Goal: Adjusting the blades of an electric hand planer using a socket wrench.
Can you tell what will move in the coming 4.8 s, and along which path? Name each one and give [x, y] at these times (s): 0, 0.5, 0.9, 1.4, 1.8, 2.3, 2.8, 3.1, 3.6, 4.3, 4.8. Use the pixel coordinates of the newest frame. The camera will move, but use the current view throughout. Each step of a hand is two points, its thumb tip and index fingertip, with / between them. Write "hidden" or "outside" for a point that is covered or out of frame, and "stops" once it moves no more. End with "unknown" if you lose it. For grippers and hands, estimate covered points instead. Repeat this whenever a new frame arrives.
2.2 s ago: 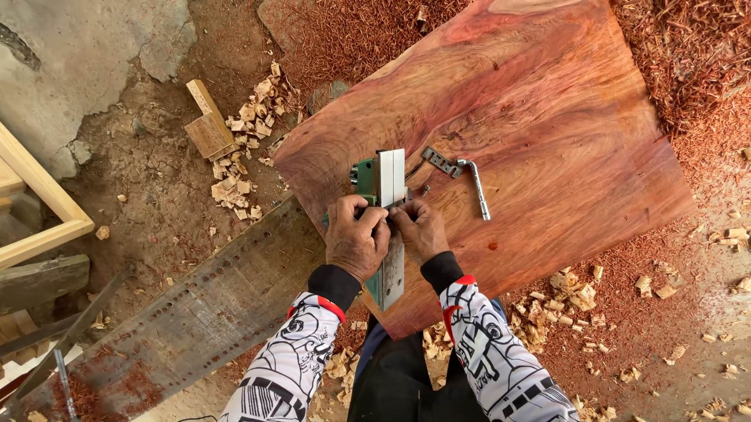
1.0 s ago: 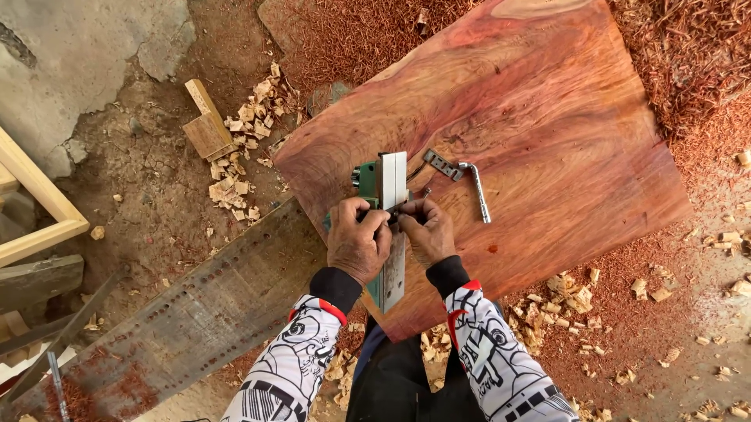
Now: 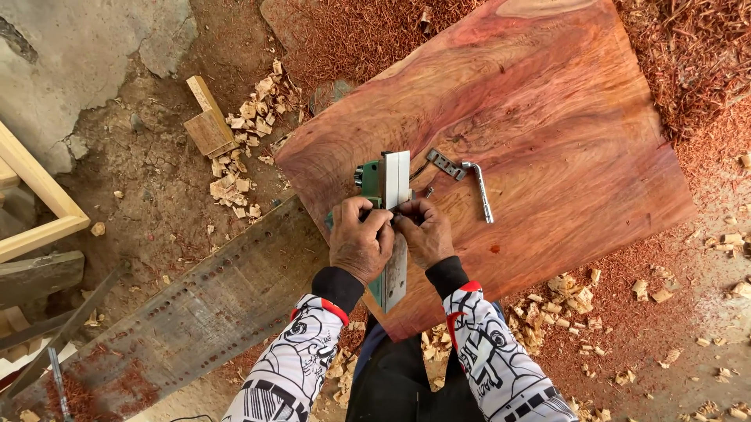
small dark bolt: [399, 215] [400, 214] [401, 214] [399, 214] [403, 213] [409, 213] [418, 207] [424, 203] [433, 198] stops
left hand: [386, 225]/[387, 217] [386, 225]/[386, 217] [387, 224]/[387, 217] [387, 225]/[388, 217] [387, 224]/[387, 217] [388, 225]/[388, 218] [386, 225]/[387, 218] [383, 222]/[381, 213] [379, 220]/[374, 209] [385, 214]/[382, 213] [387, 215]/[383, 215]
right hand: [397, 213]/[400, 219] [400, 210]/[402, 217] [406, 216]/[406, 206] [400, 215]/[404, 211] [403, 205]/[401, 218] [408, 217]/[411, 207] [433, 201]/[437, 200] [434, 201]/[443, 194] [413, 200]/[414, 210] [409, 206]/[412, 211] [406, 205]/[406, 204]

